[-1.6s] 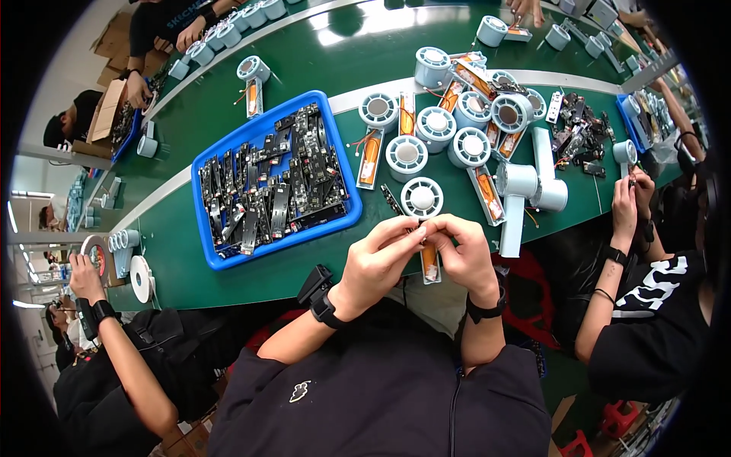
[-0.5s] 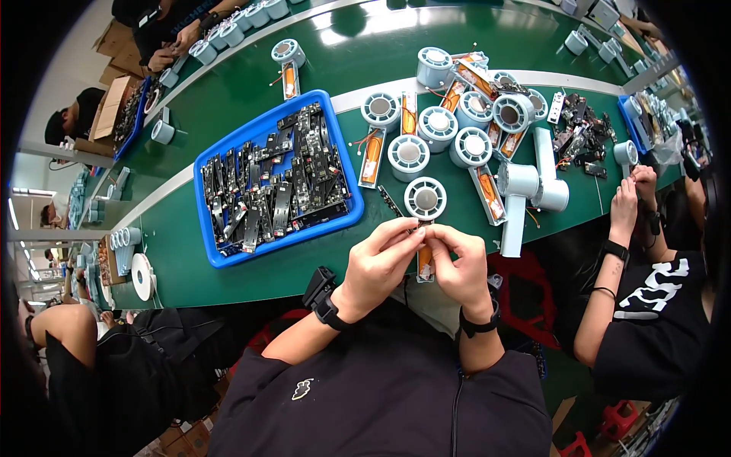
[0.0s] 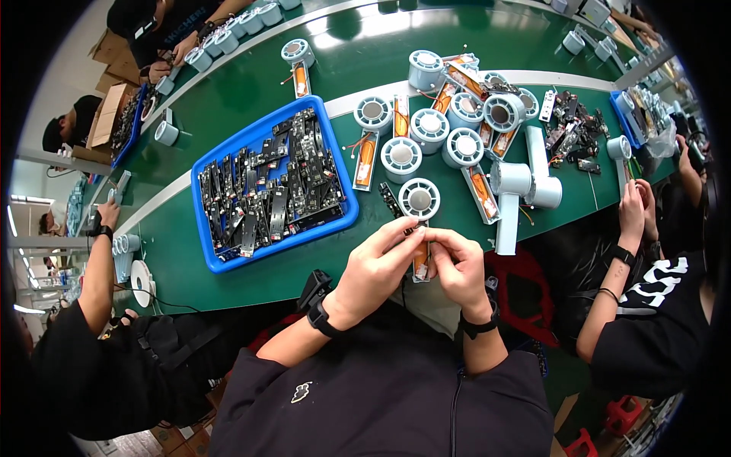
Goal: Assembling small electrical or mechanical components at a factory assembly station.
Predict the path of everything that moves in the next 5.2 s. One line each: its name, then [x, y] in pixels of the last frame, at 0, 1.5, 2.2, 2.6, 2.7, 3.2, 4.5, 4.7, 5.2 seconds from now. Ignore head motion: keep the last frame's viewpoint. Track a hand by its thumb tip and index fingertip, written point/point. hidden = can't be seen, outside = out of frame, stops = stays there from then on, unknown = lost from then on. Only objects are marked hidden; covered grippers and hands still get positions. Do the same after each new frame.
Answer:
light blue handheld fan body: [420, 213] [421, 234] [436, 227] [426, 219] [426, 222] [420, 240] [384, 13] [380, 25] [380, 25]
narrow black circuit board: [394, 207] [439, 236] [453, 246] [436, 246] [437, 248] [443, 264] [410, 46] [402, 20] [402, 20]
light blue handheld fan body: [299, 65] [299, 65] [299, 65] [299, 65] [299, 65] [299, 65] [427, 78] [441, 82] [445, 212]
left hand: [412, 247]/[422, 229] [414, 231]/[419, 223] [413, 238]/[414, 231] [413, 243]/[418, 235] [414, 246]/[418, 236] [402, 252]/[404, 244] [369, 4]/[374, 10] [411, 109]/[417, 103] [434, 263]/[439, 250]
right hand: [430, 243]/[421, 239] [439, 248]/[444, 228] [443, 251]/[452, 230] [444, 257]/[443, 237] [448, 262]/[443, 241] [458, 260]/[462, 241] [432, 222]/[433, 224] [433, 226]/[433, 229] [450, 223]/[470, 194]

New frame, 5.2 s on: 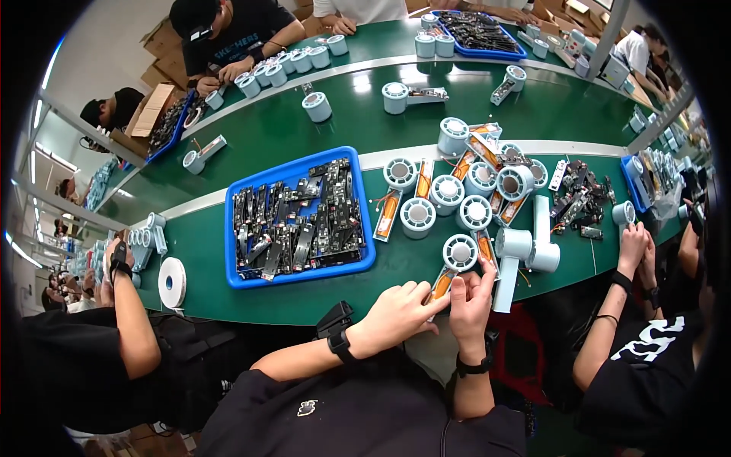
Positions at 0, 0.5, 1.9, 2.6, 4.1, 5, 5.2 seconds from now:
narrow black circuit board: hidden hidden [417, 268] [428, 279] [429, 276] hidden hidden
left hand: [434, 312]/[440, 301] [346, 209]/[337, 197] [415, 278]/[427, 266] [427, 286]/[439, 275] [427, 289]/[444, 269] [425, 296]/[444, 275] [426, 294]/[445, 278]
right hand: [453, 278]/[475, 254] [472, 291]/[495, 268] [439, 279]/[443, 272] [436, 282]/[444, 277] [446, 280]/[443, 272] [443, 286]/[439, 276] [442, 290]/[437, 279]

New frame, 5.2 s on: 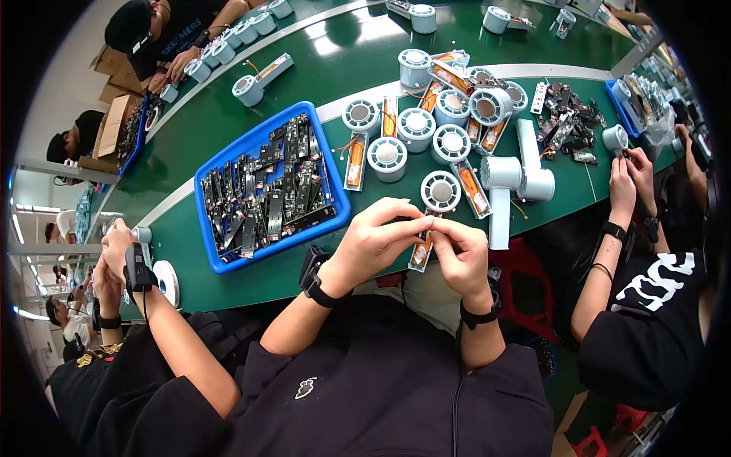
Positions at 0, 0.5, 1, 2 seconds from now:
right hand: [430, 233]/[423, 223] [438, 230]/[435, 219] [436, 231]/[432, 221] [441, 223]/[449, 211]

